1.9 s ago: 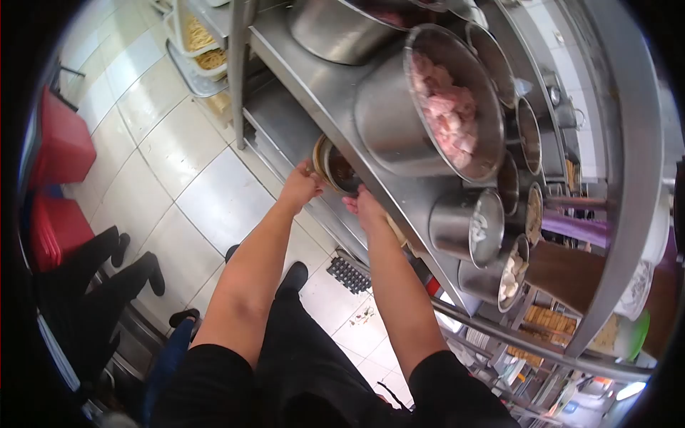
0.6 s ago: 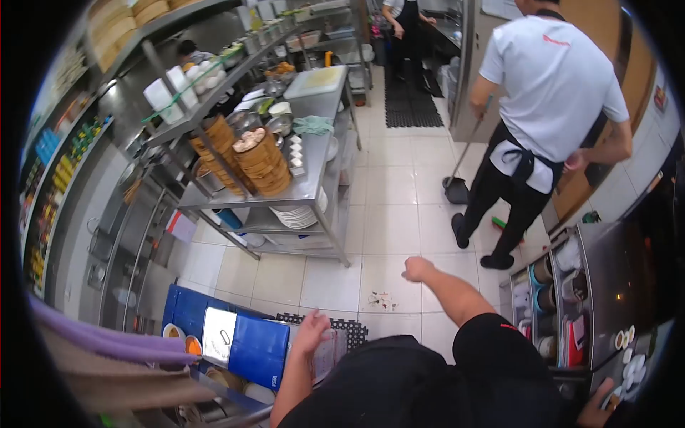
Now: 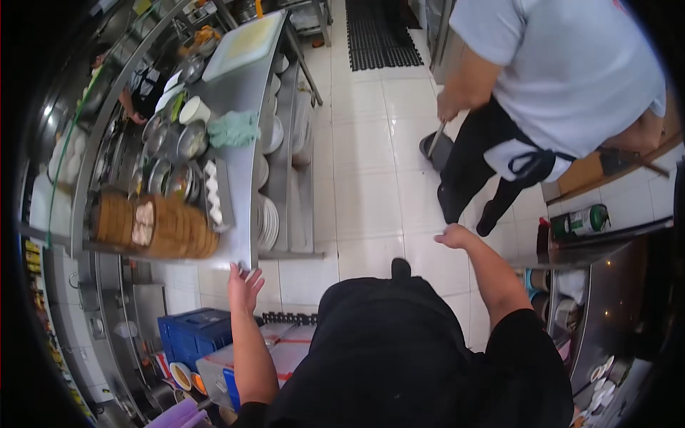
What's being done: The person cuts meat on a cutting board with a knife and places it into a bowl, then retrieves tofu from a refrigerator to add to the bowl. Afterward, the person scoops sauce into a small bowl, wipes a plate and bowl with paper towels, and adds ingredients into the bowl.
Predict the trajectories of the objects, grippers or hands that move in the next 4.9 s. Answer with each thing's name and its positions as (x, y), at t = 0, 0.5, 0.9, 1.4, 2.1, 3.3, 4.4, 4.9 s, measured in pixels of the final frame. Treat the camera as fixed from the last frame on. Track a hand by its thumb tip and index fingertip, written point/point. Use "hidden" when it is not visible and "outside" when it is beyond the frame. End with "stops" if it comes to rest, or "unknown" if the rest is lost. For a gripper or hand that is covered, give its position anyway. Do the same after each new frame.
round white plate: hidden hidden hidden hidden hidden (311, 29) (209, 77) (218, 207)
white paper towel: hidden hidden hidden (40, 225) (40, 225) (36, 233) (35, 218) (211, 211)
left hand: (231, 265)/(243, 265) (235, 261)/(244, 268) (238, 255)/(247, 266) (195, 279)/(203, 286) (36, 197)/(35, 210) unknown
right hand: (433, 238)/(445, 237) (317, 126)/(327, 122) (283, 85)/(289, 78) (265, 82)/(269, 81) (273, 81)/(276, 83) (328, 13)/(327, 14) (210, 52)/(199, 58) (197, 181)/(192, 195)

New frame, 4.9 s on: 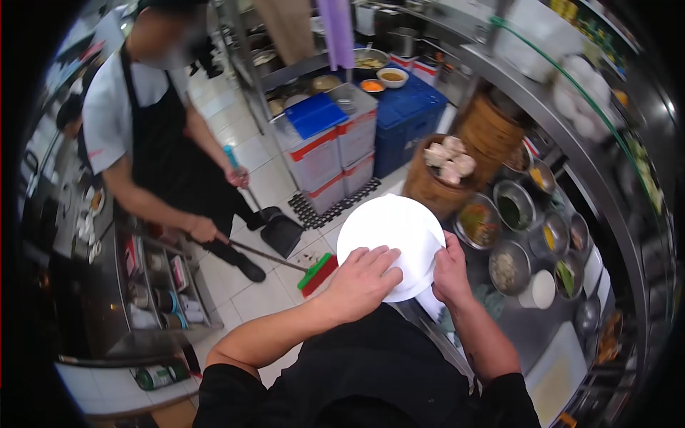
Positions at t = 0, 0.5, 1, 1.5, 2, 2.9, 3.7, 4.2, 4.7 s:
round white plate: (391, 246) (308, 221) (309, 209) (305, 194) (299, 206) (279, 185) (221, 167) (209, 162) (210, 141)
white paper towel: (394, 238) (412, 149) (424, 67) hidden hidden hidden hidden hidden hidden
white paper towel: hidden hidden (549, 33) (549, 33) (547, 30) (359, 43) (218, 168) (213, 167) (214, 146)
left hand: (387, 289)/(390, 275) (283, 203)/(268, 186) (282, 205)/(290, 200) (282, 196)/(289, 190) (275, 209)/(282, 205) (259, 189)/(266, 185) (207, 174)/(213, 173) (198, 168)/(201, 171) (201, 143)/(204, 146)
right hand: (432, 249)/(430, 233) (344, 216)/(343, 199) (347, 195)/(352, 174) (572, 34)/(575, 37) (550, 22)/(569, 24) (324, 83)/(323, 65) (210, 194)/(203, 176) (242, 128)/(246, 130) (271, 114)/(274, 124)

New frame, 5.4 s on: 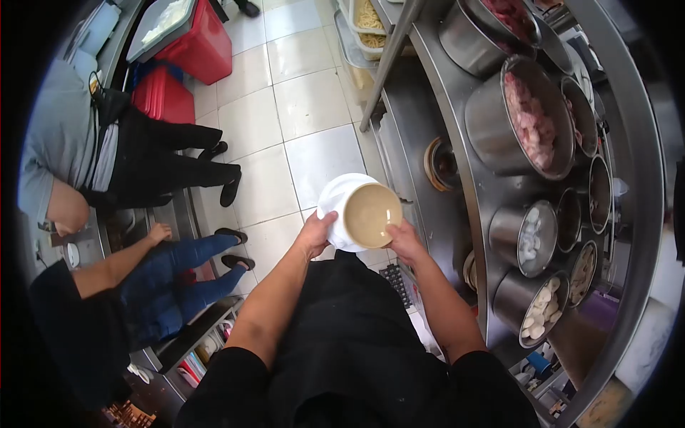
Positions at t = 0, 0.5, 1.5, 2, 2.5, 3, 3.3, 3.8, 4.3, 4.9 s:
steel sauce bowl on wooden platter: (442, 165) (442, 165) (352, 94) outside outside outside outside outside outside outside
round white plate: (347, 210) (344, 172) (203, 33) (137, 28) (120, 39) (118, 46) (117, 47) (113, 39) stops
white paper towel: (338, 214) (345, 157) (204, 52) (141, 30) (121, 41) (117, 53) (116, 49) (114, 41) stops
tan ceramic bowl: (372, 215) (338, 183) (188, 29) (128, 21) (113, 33) (110, 42) (109, 43) (106, 34) stops
left hand: (334, 212)/(337, 205) (323, 174)/(330, 172) (180, 42)/(188, 38) (126, 31)/(127, 35) (112, 42)/(113, 45) (109, 52)/(111, 57) (109, 53)/(107, 59) (106, 48)/(103, 52) (100, 54)/(103, 55) (107, 40)/(103, 44)
right hand: (385, 225)/(381, 217) (441, 186)/(428, 192) (366, 113)/(369, 117) (284, 2)/(285, 6) outside outside outside outside outside outside

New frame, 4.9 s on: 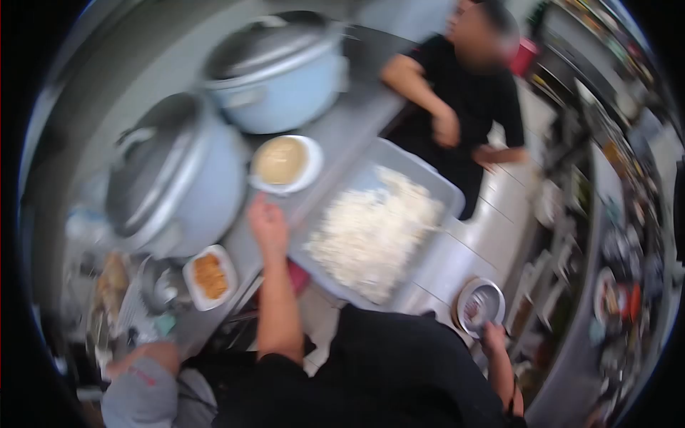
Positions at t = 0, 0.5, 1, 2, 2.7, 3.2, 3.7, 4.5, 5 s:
steel sauce bowl on wooden platter: (479, 306) (544, 277) (585, 221) (618, 185) stops
garlic cloves: hidden hidden hidden hidden (630, 185) (628, 191) (624, 191) (617, 189) (617, 189)
left hand: (272, 206)/(262, 194) (546, 274)/(544, 255) (575, 214)/(576, 211) (616, 175)/(613, 176) (555, 126)/(551, 123) (536, 113)/(533, 112) unknown
right hand: (485, 322)/(483, 321) (542, 291)/(541, 287) (590, 238)/(586, 244) (638, 198)/(639, 204) (632, 177)/(633, 178) (629, 183)/(629, 185) unknown

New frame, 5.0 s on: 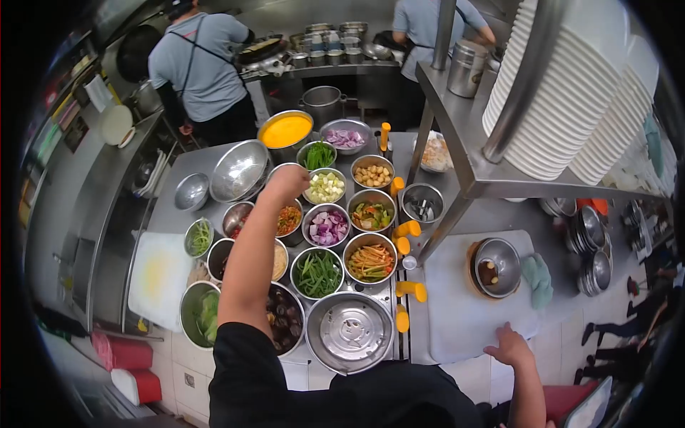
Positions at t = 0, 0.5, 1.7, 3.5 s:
small empty steel bowl: (192, 192) (192, 192) hidden (123, 217)
left hand: (305, 185)/(304, 181) (327, 182)/(329, 177) (437, 265)/(436, 251) (126, 226)/(112, 219)
right hand: (486, 351)/(500, 333) (479, 346)/(500, 333) (478, 348)/(488, 340) (436, 403)/(464, 400)

